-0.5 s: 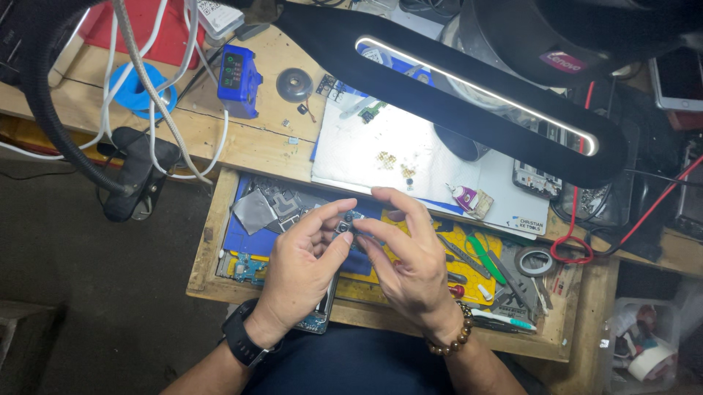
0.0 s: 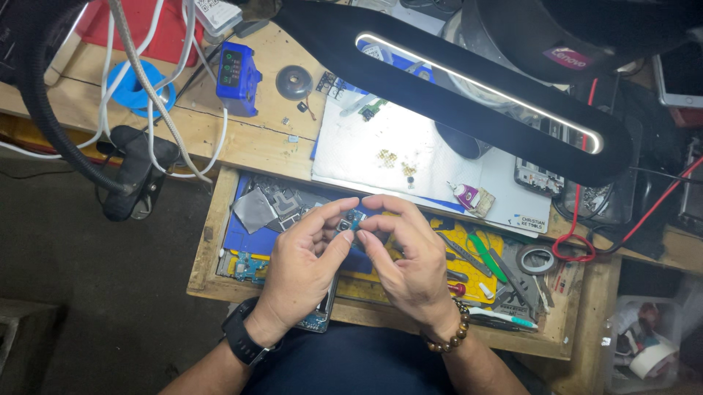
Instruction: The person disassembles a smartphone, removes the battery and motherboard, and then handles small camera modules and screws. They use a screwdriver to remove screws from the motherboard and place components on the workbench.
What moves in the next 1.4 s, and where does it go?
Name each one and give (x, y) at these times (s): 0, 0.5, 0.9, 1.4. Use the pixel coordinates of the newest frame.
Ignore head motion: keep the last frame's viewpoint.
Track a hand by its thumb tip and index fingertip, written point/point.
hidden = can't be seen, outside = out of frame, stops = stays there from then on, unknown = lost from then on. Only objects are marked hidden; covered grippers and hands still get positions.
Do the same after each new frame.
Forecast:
right hand: (362, 235)/(365, 225) (364, 233)/(365, 221) (363, 233)/(367, 223) (370, 237)/(373, 213)

